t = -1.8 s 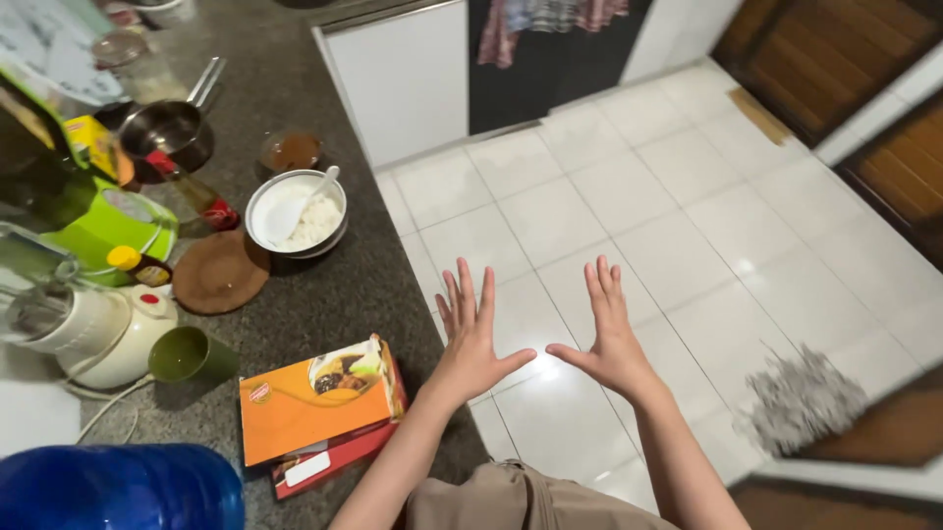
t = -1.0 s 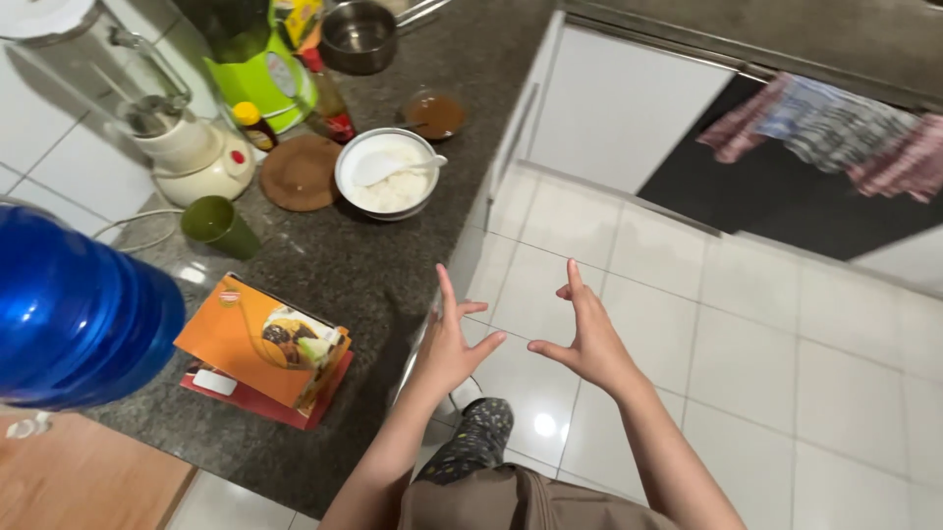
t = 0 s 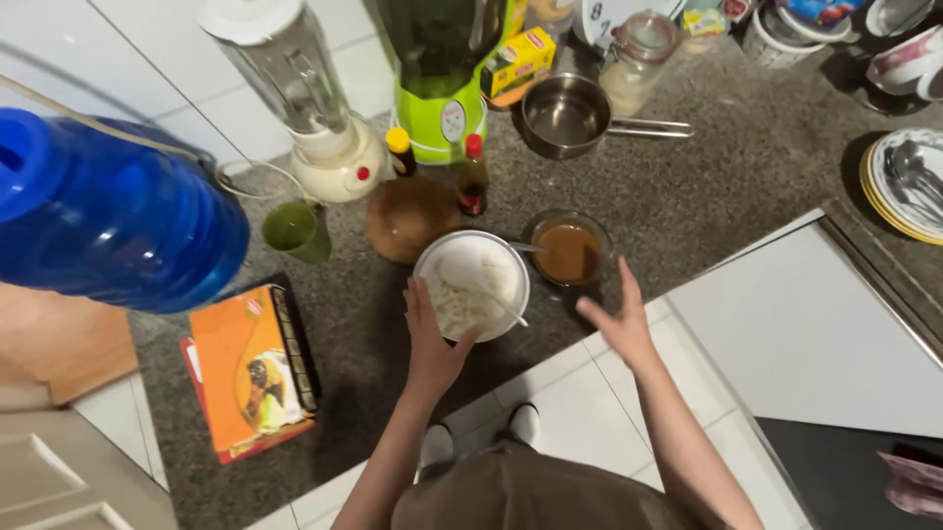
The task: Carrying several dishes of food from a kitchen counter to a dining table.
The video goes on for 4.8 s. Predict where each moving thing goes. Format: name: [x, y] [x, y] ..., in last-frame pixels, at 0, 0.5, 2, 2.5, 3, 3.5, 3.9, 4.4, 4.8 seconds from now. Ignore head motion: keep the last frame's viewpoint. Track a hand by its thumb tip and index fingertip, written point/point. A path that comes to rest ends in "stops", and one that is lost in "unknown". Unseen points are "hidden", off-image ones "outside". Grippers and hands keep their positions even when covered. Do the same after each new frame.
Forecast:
glass bowl of brown sauce with spoon: [569, 250] [569, 249] [238, 484] outside outside outside outside outside outside
left hand: [478, 330]/[419, 281] [559, 294]/[550, 277] outside/[168, 482] outside outside outside outside outside outside
right hand: [574, 311]/[619, 258] [611, 213]/[589, 210] [311, 440]/[287, 397] outside outside outside outside outside outside

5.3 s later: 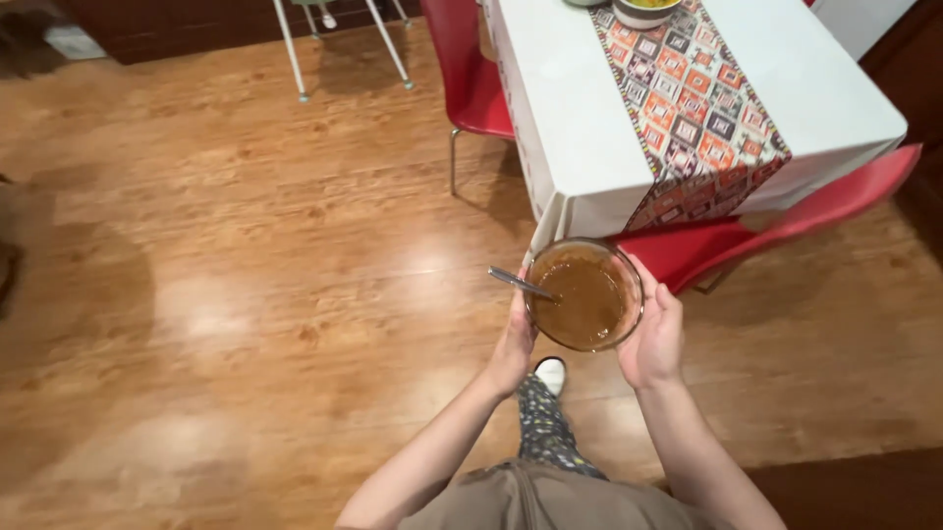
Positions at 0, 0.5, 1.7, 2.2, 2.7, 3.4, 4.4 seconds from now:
glass bowl of brown sauce with spoon: [584, 294] [585, 86] [585, 17] [584, 7] [583, 2] outside hidden
left hand: [512, 311]/[525, 266] [537, 99]/[542, 95] [567, 16]/[569, 34] [568, 1]/[572, 18] outside/[567, 20] outside [640, 283]/[665, 324]
right hand: [662, 285]/[628, 255] [639, 79]/[620, 72] [613, 27]/[628, 34] [614, 28]/[626, 39] [612, 23]/[623, 37] [605, 17]/[639, 29] [586, 310]/[623, 366]

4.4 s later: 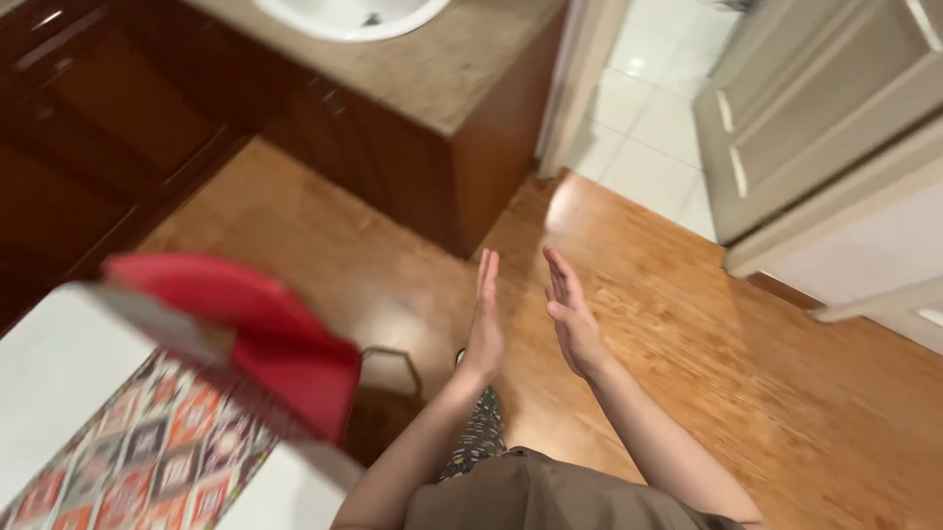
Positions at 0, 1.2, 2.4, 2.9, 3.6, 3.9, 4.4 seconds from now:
left hand: [486, 289]/[491, 254] outside outside outside outside outside outside
right hand: [549, 306]/[552, 253] outside outside outside outside outside outside

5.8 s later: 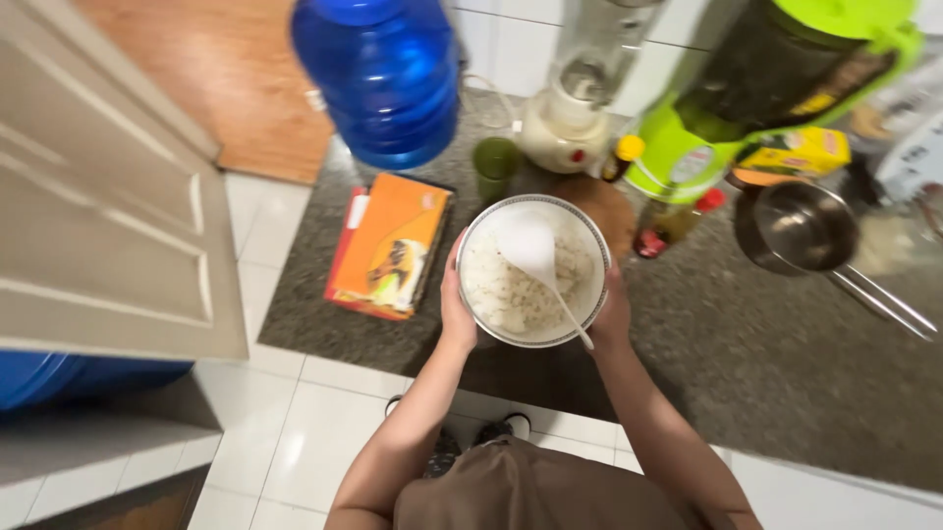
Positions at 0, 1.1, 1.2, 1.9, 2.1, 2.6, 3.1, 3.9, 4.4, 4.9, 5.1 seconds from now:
white bowl of rice with serving spoon: [533, 271] [80, 231] [86, 196] [172, 7] outside outside outside outside outside outside outside
left hand: [449, 267]/[467, 233] outside outside/[4, 181] outside outside outside outside outside outside outside outside
right hand: [611, 264]/[591, 241] [141, 196]/[134, 194] [150, 166]/[142, 165] [228, 2]/[224, 6] outside outside outside outside outside outside outside

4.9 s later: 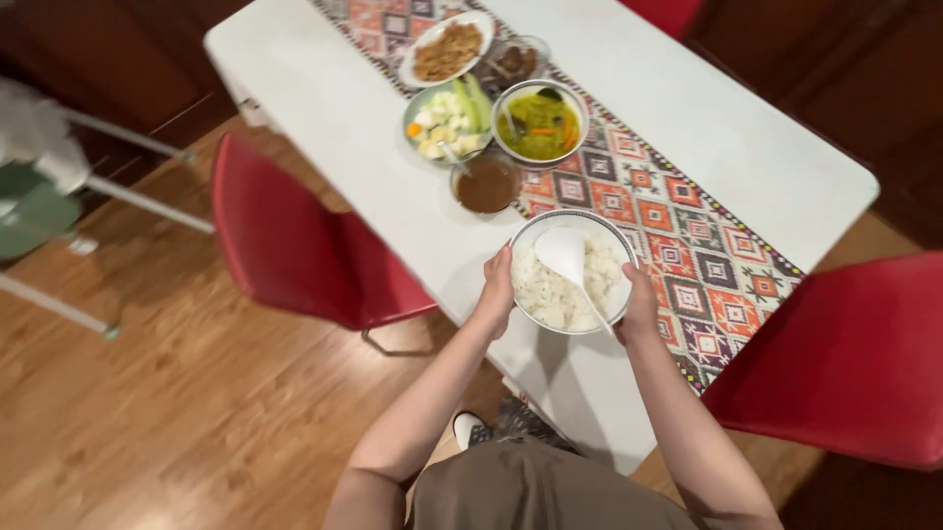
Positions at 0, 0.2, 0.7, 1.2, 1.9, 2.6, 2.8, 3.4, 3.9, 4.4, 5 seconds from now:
white bowl of rice with serving spoon: [572, 271] [582, 236] [601, 197] [602, 193] [600, 191] [598, 179] [598, 179] [600, 183] [605, 188] [600, 179] [598, 174]
left hand: [503, 248]/[511, 243] [526, 215]/[526, 216] [564, 175]/[554, 165] [568, 184]/[555, 173] [565, 183]/[550, 169] [431, 143]/[430, 122] [420, 119]/[412, 99] [389, 101]/[385, 96] [406, 73]/[409, 74] [397, 62]/[402, 64] [401, 64]/[404, 64]
right hand: [629, 264]/[605, 251] [633, 228]/[615, 218] [649, 193]/[639, 192] [645, 189]/[635, 188] [642, 191]/[648, 185] [683, 200]/[688, 195] [650, 209]/[645, 208] [636, 197]/[631, 190] [634, 204]/[641, 195] [631, 192]/[639, 183] [628, 186]/[638, 176]

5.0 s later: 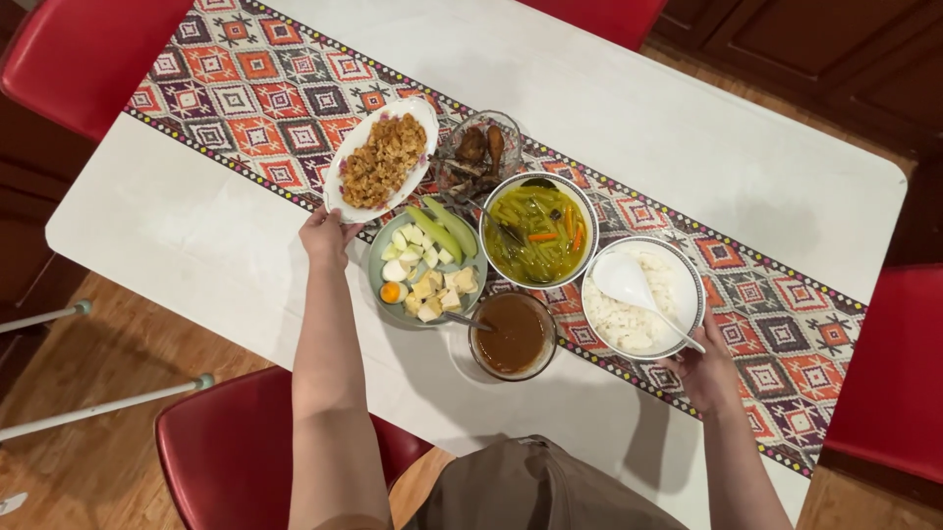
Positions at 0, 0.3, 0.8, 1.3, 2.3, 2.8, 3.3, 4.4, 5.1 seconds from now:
glass bowl of brown sauce with spoon: [513, 336] [513, 336] [513, 336] [513, 336] [506, 342] [572, 339] [619, 333] stops
white bowl of rice with serving spoon: [642, 297] [634, 294] [631, 288] [630, 285] [633, 186] [633, 186] [633, 186] [583, 172] [559, 179]
bowl of yellow-green vegetable soup: [538, 231] [538, 231] [538, 231] [538, 231] [538, 231] [538, 231] [538, 231] [517, 280] [520, 288]
left hand: [336, 207]/[337, 202] [335, 234]/[328, 223] [373, 307]/[367, 301] [405, 298]/[384, 277] [451, 354]/[456, 335] [497, 343]/[524, 324] [509, 290]/[487, 285] [503, 330]/[476, 307] [466, 338]/[442, 328]
right hand: [697, 323]/[696, 294] [693, 321]/[691, 297] [687, 318]/[686, 290] [679, 314]/[688, 287] [641, 271]/[619, 268] [634, 325]/[611, 312] [708, 314]/[696, 294] [630, 182]/[620, 171] [609, 184]/[600, 172]

